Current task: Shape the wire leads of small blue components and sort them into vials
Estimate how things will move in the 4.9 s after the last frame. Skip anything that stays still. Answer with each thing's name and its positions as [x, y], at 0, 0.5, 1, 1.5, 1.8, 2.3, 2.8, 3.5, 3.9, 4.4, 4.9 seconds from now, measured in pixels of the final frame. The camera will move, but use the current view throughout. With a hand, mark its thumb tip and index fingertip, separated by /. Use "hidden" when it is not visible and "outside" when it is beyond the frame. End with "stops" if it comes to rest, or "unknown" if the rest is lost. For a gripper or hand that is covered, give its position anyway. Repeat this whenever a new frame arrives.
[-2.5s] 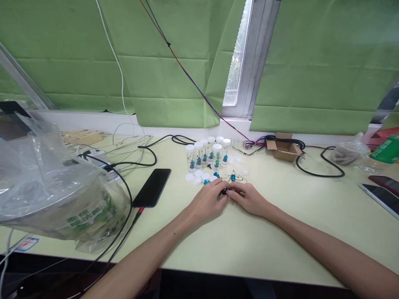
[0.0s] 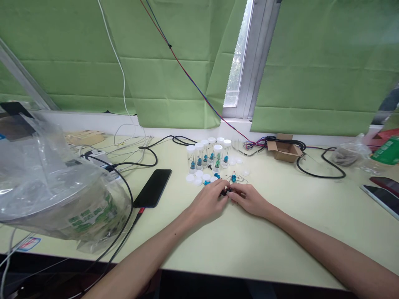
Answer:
right hand: [229, 193]/[232, 200] [229, 194]/[226, 192] [229, 192]/[229, 198] [229, 191]/[236, 202] [229, 194]/[226, 192] [230, 192]/[236, 202] [229, 193]/[233, 201] [229, 192]/[234, 202] [229, 195]/[226, 195] [229, 192]/[235, 202] [229, 192]/[234, 202]

